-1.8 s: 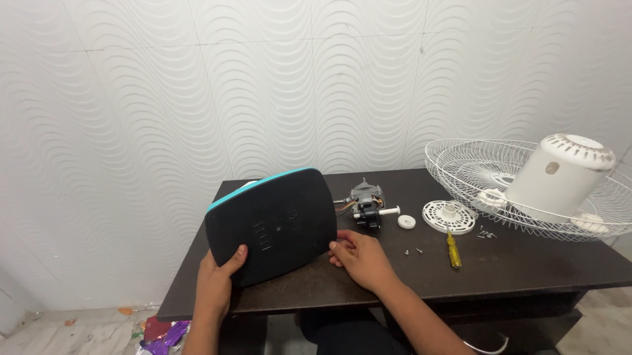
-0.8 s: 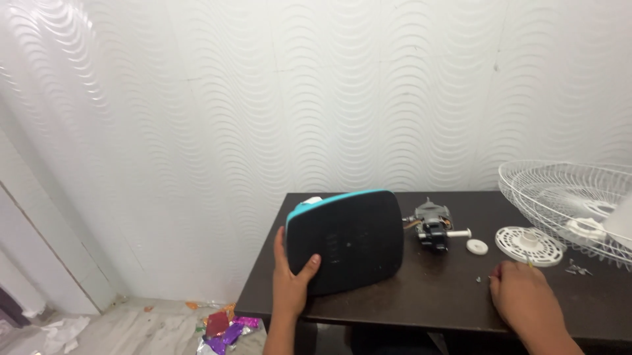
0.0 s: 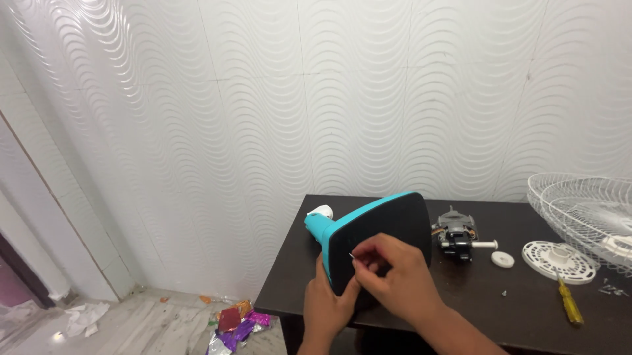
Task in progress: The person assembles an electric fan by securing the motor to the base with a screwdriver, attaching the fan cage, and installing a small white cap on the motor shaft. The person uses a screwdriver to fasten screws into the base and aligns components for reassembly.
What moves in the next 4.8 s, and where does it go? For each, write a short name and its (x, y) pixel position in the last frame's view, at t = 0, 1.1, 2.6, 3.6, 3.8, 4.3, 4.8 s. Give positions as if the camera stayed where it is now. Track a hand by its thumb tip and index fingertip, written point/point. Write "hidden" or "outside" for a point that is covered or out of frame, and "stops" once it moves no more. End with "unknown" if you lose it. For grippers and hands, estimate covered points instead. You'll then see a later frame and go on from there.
turquoise fan base with black bottom: (375, 235) (383, 247) (401, 249) (410, 263) (413, 272) stops
yellow screwdriver: (568, 299) (568, 299) (568, 299) (568, 299) (566, 299) (561, 299) (525, 309)
small silver screw: (352, 255) (350, 261) (375, 285) (376, 291) (376, 290) (380, 280) (374, 292)
left hand: (363, 275)/(333, 247) (374, 299)/(342, 271) (385, 291)/(365, 241) (398, 297)/(373, 247) (397, 293)/(377, 241) (397, 286)/(384, 236) (395, 294)/(380, 245)
right hand: (359, 266)/(361, 255) (354, 270)/(353, 255) (378, 296)/(385, 285) (421, 287)/(425, 285) (512, 273)/(507, 271) (537, 299)/(553, 292) (527, 318)/(535, 307)

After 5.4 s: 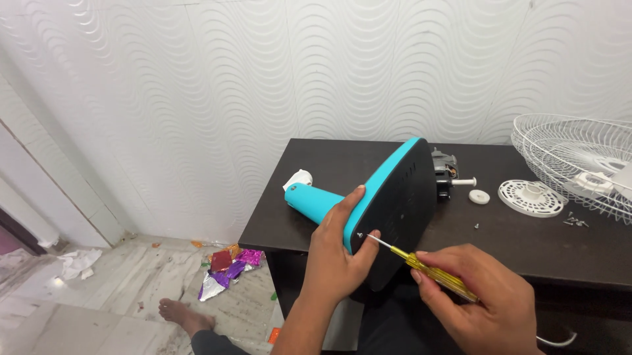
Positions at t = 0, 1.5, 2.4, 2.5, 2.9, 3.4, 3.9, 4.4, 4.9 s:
turquoise fan base with black bottom: (392, 207) (411, 200) (417, 204) (417, 204) (416, 203) (419, 208) (419, 211) (424, 217) (436, 228)
yellow screwdriver: (423, 267) (452, 284) (448, 285) (451, 288) (444, 287) (443, 288) (437, 291) (431, 289) (429, 300)
small silver screw: (359, 235) (387, 250) (392, 258) (390, 257) (386, 254) (391, 262) (389, 267) (391, 269) (388, 272)
left hand: (377, 234)/(362, 187) (400, 247)/(393, 195) (403, 254)/(399, 201) (402, 252)/(397, 201) (400, 251)/(395, 200) (403, 256)/(399, 203) (404, 260)/(399, 208) (410, 266)/(399, 210) (414, 269)/(401, 213)
right hand: (417, 277)/(421, 257) (453, 295)/(461, 277) (461, 304)/(459, 281) (455, 305)/(459, 274) (454, 299)/(445, 283) (447, 292)/(448, 283) (441, 310)/(442, 290) (436, 308)/(420, 274) (429, 315)/(418, 285)

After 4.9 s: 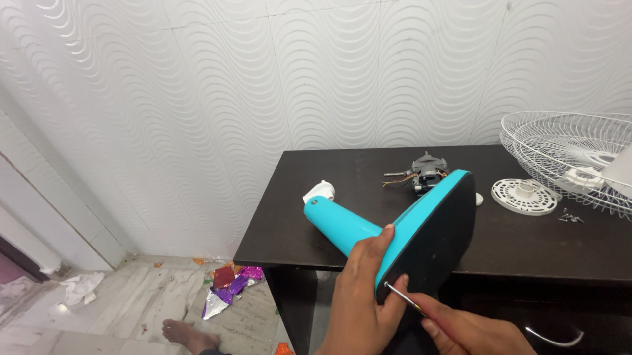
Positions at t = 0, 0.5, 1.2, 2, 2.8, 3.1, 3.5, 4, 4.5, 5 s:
turquoise fan base with black bottom: (427, 240) (424, 244) (380, 217) (347, 208) (314, 213) (322, 214) (338, 218) (354, 219) (347, 272) (325, 318)
yellow screwdriver: (425, 313) (422, 317) (542, 253) (529, 244) stops
small silver screw: (386, 284) (386, 290) (316, 247) hidden hidden hidden hidden hidden hidden hidden
left hand: (408, 281)/(391, 226) (406, 286)/(388, 230) (330, 231)/(316, 204) (295, 230)/(289, 212) (303, 238)/(280, 223) (311, 240)/(299, 233) (320, 238)/(291, 214) (371, 161)/(334, 114) (330, 273)/(310, 220) (268, 305)/(274, 272)
right hand: (429, 326)/(416, 296) (434, 317)/(412, 312) (537, 257)/(553, 253) (523, 246)/(534, 242) (481, 236)/(486, 225) (473, 233)/(478, 230) (463, 247)/(470, 241) (461, 250)/(463, 246) (468, 256)/(469, 247) (475, 261)/(473, 251)

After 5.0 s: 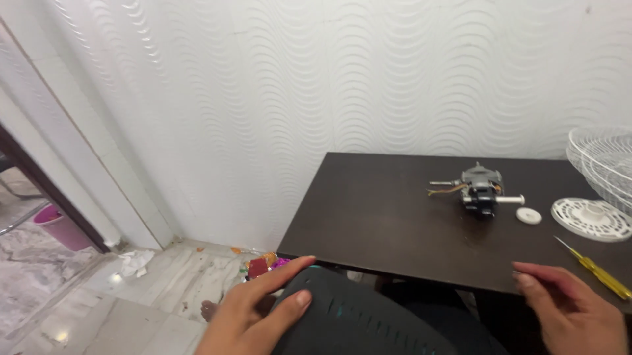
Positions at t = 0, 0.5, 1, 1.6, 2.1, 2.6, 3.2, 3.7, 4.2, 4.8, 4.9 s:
turquoise fan base with black bottom: (355, 320) (406, 346) outside outside outside outside outside outside outside outside outside
small silver screw: hidden (414, 269) hidden hidden (393, 270) (393, 272) (393, 275) (392, 275) (393, 279) (390, 280) (386, 276)
left hand: (300, 300)/(307, 268) (390, 277)/(394, 260) (393, 282)/(400, 261) (404, 306)/(394, 272) (401, 311)/(392, 278) (402, 313)/(388, 277) (402, 311)/(386, 276) (405, 314)/(386, 277) (405, 316)/(386, 278) (403, 315)/(382, 277) (401, 312)/(382, 278)
right hand: (522, 281)/(520, 269) (422, 279)/(419, 267) (403, 272)/(399, 264) (397, 275)/(395, 266) (402, 280)/(396, 270) (401, 282)/(393, 273) (398, 282)/(398, 272) (398, 283)/(405, 278) (400, 287)/(399, 277) (429, 275)/(432, 273) (492, 269)/(488, 263)

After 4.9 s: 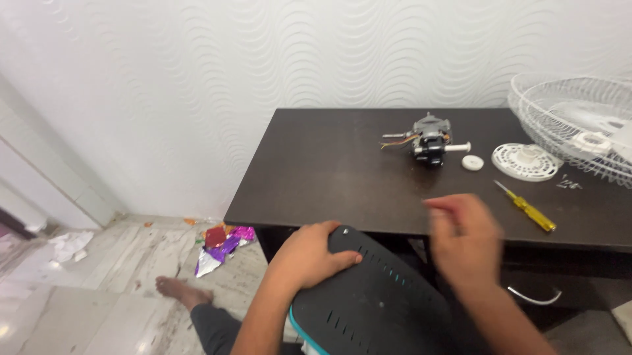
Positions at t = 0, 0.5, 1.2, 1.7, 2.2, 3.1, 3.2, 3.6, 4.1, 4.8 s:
turquoise fan base with black bottom: (373, 301) (378, 302) (373, 303) (375, 305) (373, 304) (369, 293) (373, 284) (375, 293) (378, 300) (380, 302)
yellow screwdriver: (525, 206) (512, 212) (382, 224) (371, 213) (368, 215) (364, 205) (369, 203) (365, 206) (367, 207) (370, 213)
right hand: (441, 213)/(438, 208) (511, 220)/(523, 205) (394, 225)/(395, 192) (383, 217)/(384, 176) (380, 218)/(375, 183) (368, 205)/(362, 175) (364, 205)/(359, 181) (364, 206)/(360, 177) (364, 205)/(366, 175) (365, 209)/(376, 201)

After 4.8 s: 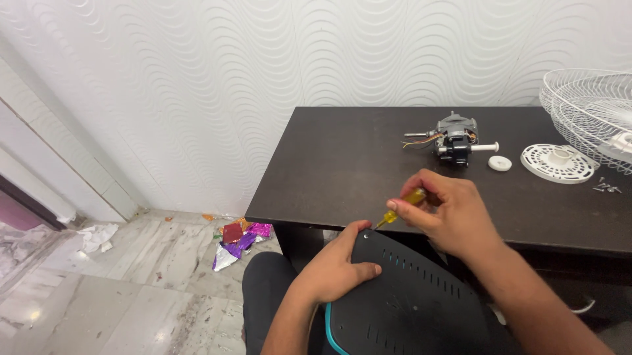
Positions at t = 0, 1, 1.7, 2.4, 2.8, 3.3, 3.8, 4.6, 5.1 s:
turquoise fan base with black bottom: (405, 301) (425, 306) (412, 309) (420, 310) (380, 297) (369, 331) (364, 331) (362, 322) (277, 259)
yellow screwdriver: (398, 210) (418, 245) (450, 286) (449, 282) (456, 300) (435, 318) (433, 316) (426, 324) (538, 218)
small silver screw: (366, 236) (386, 249) (405, 275) (406, 272) (401, 283) (394, 300) (391, 299) (386, 297) hidden
left hand: (379, 271)/(366, 222) (403, 289)/(401, 241) (410, 313)/(411, 247) (414, 314)/(415, 247) (403, 320)/(417, 255) (382, 333)/(410, 284) (382, 325)/(406, 281) (372, 325)/(397, 281) (216, 236)/(242, 219)
right hand: (391, 206)/(402, 198) (428, 262)/(418, 243) (479, 316)/(449, 282) (472, 314)/(443, 273) (463, 296)/(445, 316) (443, 343)/(430, 310) (442, 309)/(435, 317) (433, 312)/(417, 323) (533, 224)/(536, 211)

